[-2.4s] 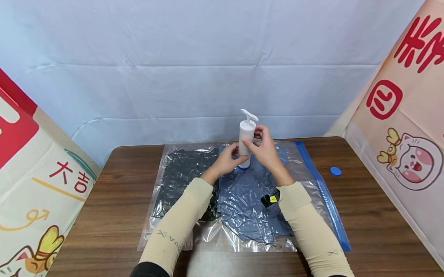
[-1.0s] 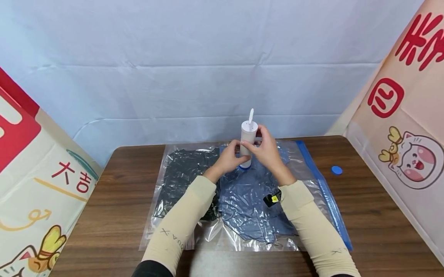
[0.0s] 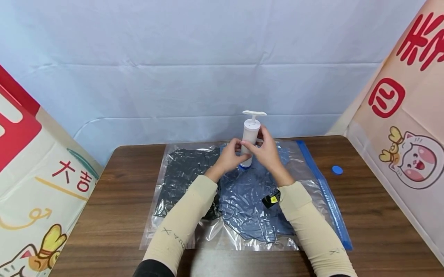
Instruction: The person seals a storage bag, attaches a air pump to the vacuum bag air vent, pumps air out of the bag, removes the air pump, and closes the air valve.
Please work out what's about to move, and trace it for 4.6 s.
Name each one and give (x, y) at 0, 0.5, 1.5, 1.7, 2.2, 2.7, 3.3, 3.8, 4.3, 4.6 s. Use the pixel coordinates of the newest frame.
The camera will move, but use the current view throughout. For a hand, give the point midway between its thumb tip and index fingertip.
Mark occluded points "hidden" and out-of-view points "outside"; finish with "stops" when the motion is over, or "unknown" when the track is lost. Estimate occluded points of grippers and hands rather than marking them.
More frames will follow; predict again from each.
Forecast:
white hand air pump: (249, 141) (247, 141) (247, 137) (242, 136) (221, 141) (190, 152) (150, 161) (135, 171) (137, 174) (140, 173)
left hand: (252, 149) (253, 148) (254, 140) (250, 139) (230, 143) (198, 154) (156, 162) (141, 172) (144, 173) (146, 173)
right hand: (253, 132) (253, 132) (256, 129) (259, 140) (272, 179) (277, 194) (277, 199) unknown

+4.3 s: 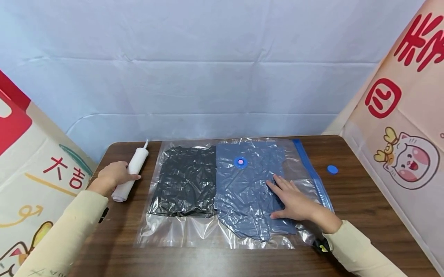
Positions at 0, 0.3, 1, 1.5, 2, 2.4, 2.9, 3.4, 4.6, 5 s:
left hand: (139, 171) (141, 171) (137, 176) (140, 174) (140, 172) (142, 169) (156, 154) (187, 152) (242, 160) (241, 166)

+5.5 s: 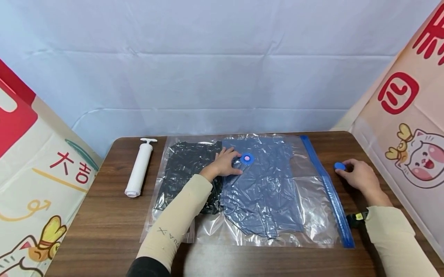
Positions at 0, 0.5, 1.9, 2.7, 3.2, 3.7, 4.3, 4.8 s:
round blue valve cap: (339, 166) (332, 143) (248, 156) stops
right hand: (346, 166) (336, 144) (253, 156) stops

